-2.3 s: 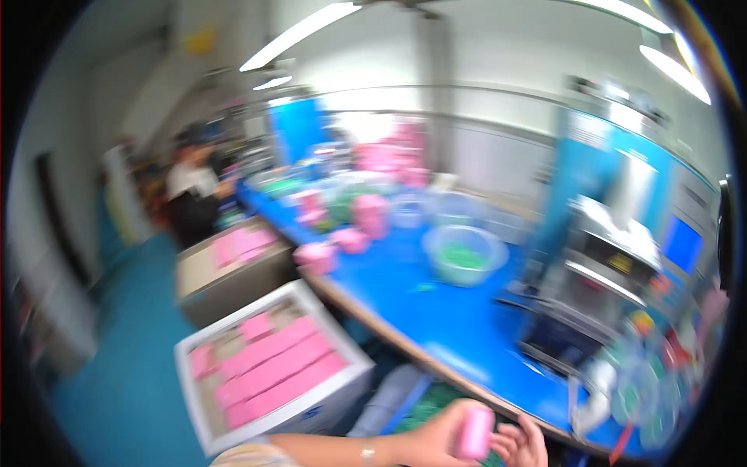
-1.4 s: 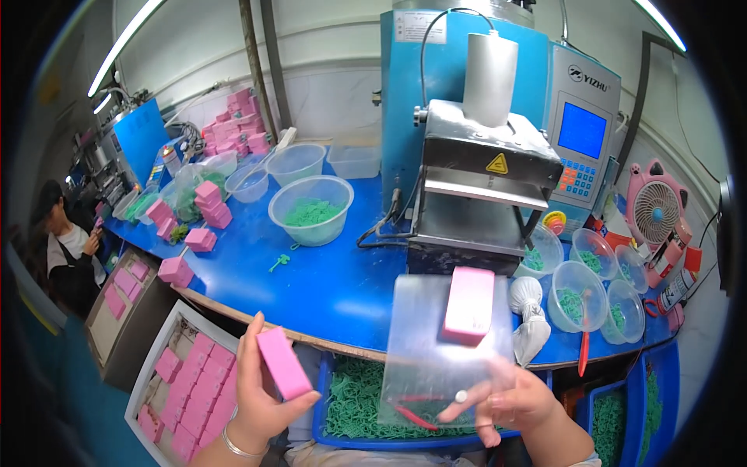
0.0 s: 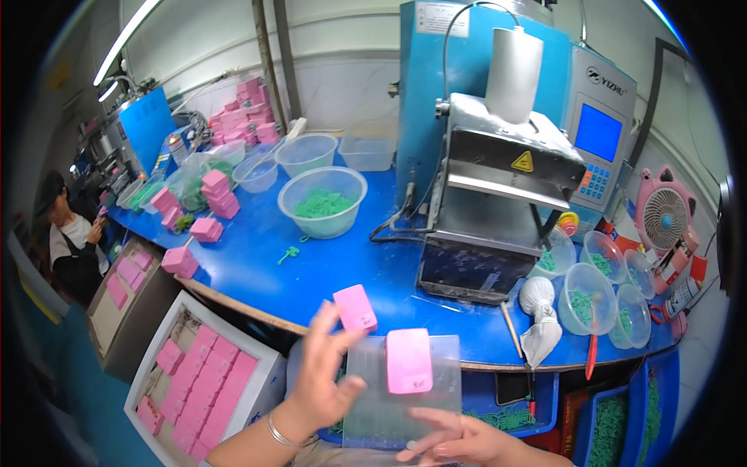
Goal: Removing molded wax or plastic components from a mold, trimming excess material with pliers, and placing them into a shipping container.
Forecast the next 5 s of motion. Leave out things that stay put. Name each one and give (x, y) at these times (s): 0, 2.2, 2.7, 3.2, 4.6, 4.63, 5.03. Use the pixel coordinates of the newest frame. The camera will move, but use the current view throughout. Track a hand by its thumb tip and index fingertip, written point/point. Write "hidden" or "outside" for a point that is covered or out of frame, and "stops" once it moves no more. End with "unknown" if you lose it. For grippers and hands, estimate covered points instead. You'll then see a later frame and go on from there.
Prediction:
pink rubber mold: (409, 361) (170, 351) (190, 322) stops
clear plastic plate: (402, 391) hidden hidden hidden (483, 225) stops
pink rubber mold with yellow core: hidden hidden (184, 357) (178, 348) (373, 421) (371, 421) (374, 404)
small pink mold insert with yellow tip: hidden hidden hidden hidden (390, 423) (393, 422) (473, 337)
left hand: (378, 375)/(365, 335) (186, 359)/(162, 345) (176, 341)/(177, 338) (188, 352)/(175, 340) (376, 423)/(370, 411) (375, 422)/(371, 410) (349, 414)/(369, 381)

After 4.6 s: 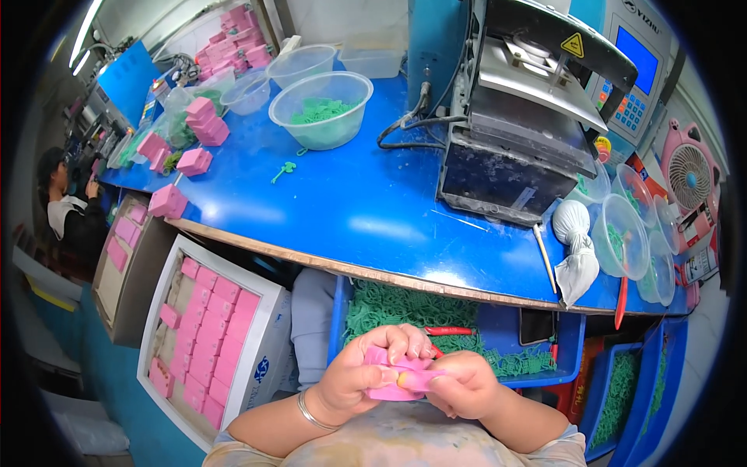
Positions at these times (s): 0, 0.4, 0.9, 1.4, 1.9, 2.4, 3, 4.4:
pink rubber mold with yellow core: (389, 374) (393, 350) (418, 367) (359, 344) (382, 367) (391, 364) (405, 344) (384, 286)
small pink mold insert with yellow tip: (418, 381) (507, 268) (515, 261) stops
green wax ring: hidden hidden hidden (356, 318) (390, 359) (393, 358) (413, 355) (483, 318)
left hand: (393, 376)/(388, 360) (362, 365)/(385, 321) (421, 381)/(423, 336) (313, 303)/(371, 294) (350, 312)/(400, 331) (361, 307)/(418, 335) (426, 370)/(420, 321) (389, 289)/(361, 266)
right hand: (446, 374)/(448, 399) (528, 274)/(502, 308) (406, 380)/(425, 353) (403, 410)/(383, 380) (400, 365)/(397, 348) (432, 343)/(428, 348) (415, 378)/(420, 366) (501, 339)/(484, 323)

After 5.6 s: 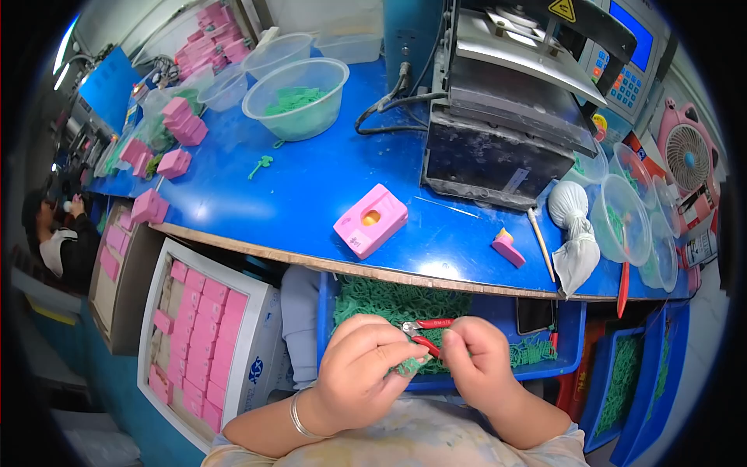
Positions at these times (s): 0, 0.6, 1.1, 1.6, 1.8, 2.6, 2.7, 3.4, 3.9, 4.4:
green wax ring: (410, 365) (413, 370) (417, 367) (418, 361) (425, 363) (429, 363) (430, 363) (406, 342) (406, 349) (414, 361)
wooden-handled trimming knife: (542, 245) (542, 245) (542, 245) (542, 245) (542, 245) (542, 245) (542, 245) (542, 245) (525, 252) (551, 289)
left hand: (413, 363)/(420, 350) (417, 372)/(419, 360) (423, 375)/(427, 361) (423, 372)/(429, 356) (415, 369)/(423, 353) (411, 367)/(423, 349) (414, 371)/(425, 351) (402, 357)/(403, 343) (415, 355)/(428, 328) (407, 362)/(433, 343)
right hand: (440, 345)/(439, 350) (430, 372)/(424, 360) (433, 372)/(426, 364) (438, 367)/(430, 358) (433, 368)/(433, 355) (438, 370)/(440, 359) (439, 367)/(440, 358) (528, 282)/(540, 256) (534, 301)/(536, 286) (544, 285)/(545, 278)

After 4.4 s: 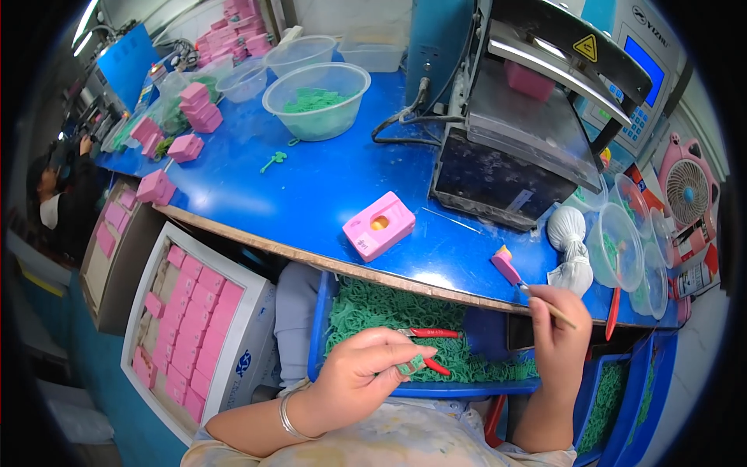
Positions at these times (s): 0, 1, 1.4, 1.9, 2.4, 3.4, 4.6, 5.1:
green wax ring: (411, 365) (419, 377) (420, 375) (423, 376) (423, 376) (424, 373) (427, 373) (419, 369)
wooden-handled trimming knife: (549, 306) (527, 394) (515, 394) (511, 401) (503, 407) (500, 396) (505, 393) (497, 411)
left hand: (403, 366)/(431, 349) (407, 376)/(430, 365) (403, 383)/(428, 359) (405, 383)/(428, 358) (406, 384)/(429, 359) (406, 383)/(429, 356) (406, 383)/(429, 358) (407, 377)/(427, 345)
right hand: (540, 303)/(542, 296) (469, 398)/(482, 377) (460, 392)/(470, 374) (456, 395)/(463, 382) (451, 396)/(456, 385) (452, 391)/(453, 380) (456, 392)/(461, 382) (450, 401)/(453, 392)

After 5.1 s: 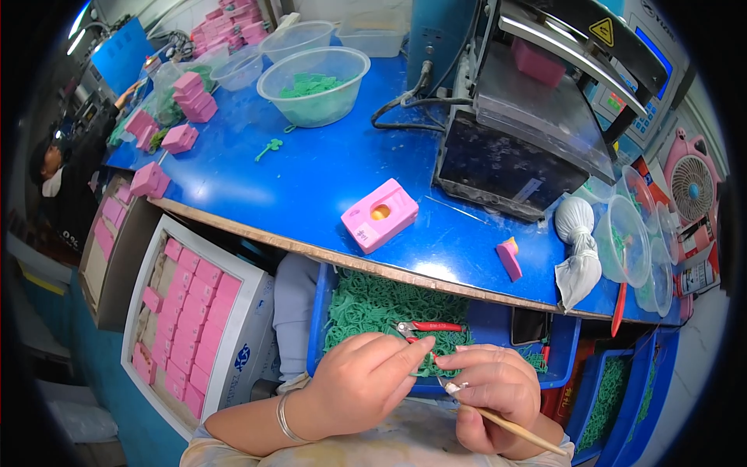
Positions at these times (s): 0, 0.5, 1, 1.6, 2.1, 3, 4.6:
wooden-handled trimming knife: (505, 423) (495, 407) (495, 408) (481, 417) (476, 418) (475, 419) (482, 417)
left hand: (408, 374)/(429, 342) (403, 372)/(420, 346) (389, 372)/(416, 352) (399, 375)/(417, 348) (404, 378)/(414, 352) (405, 380)/(415, 354) (404, 383)/(418, 359)
right hand: (454, 403)/(457, 394) (444, 389)/(449, 379) (452, 392)/(453, 379) (442, 394)/(453, 374) stops

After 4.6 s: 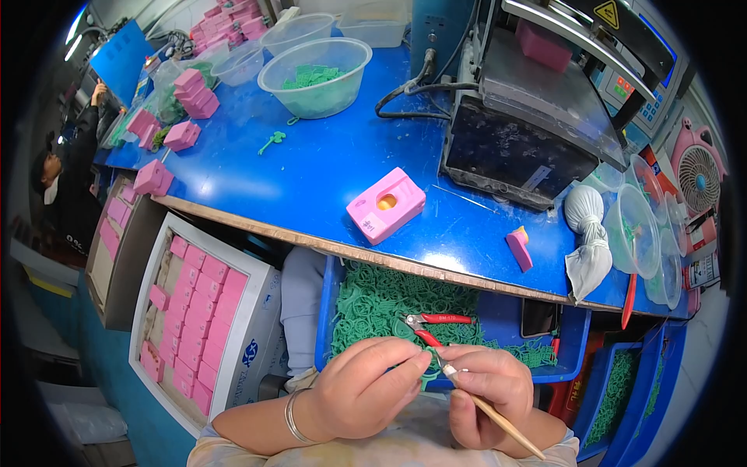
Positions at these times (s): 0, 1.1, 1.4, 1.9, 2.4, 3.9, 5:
pink rubber mold with yellow core: (386, 205) (386, 205) (386, 205) (386, 205) (386, 205) (387, 204) (387, 347)
green wax ring: (431, 365) (435, 371) (437, 371) (432, 371) (430, 344) hidden hidden
wooden-handled trimming knife: (493, 413) (483, 420) (516, 413) (499, 421) (547, 263) stops
white cloth powder pouch: (587, 238) (587, 238) (587, 238) (587, 238) (587, 238) (624, 236) (412, 336)
left hand: (413, 378)/(427, 354) (420, 380)/(430, 358) (414, 381)/(432, 360) (415, 376)/(428, 354) (411, 343)/(423, 352) (397, 238)/(378, 182) (365, 274)/(417, 278)
right hand: (451, 388)/(458, 370) (445, 391)/(453, 378) (469, 393)/(479, 377) (459, 394)/(460, 382) (550, 286)/(578, 245) (575, 276)/(590, 267) (463, 367)/(461, 347)

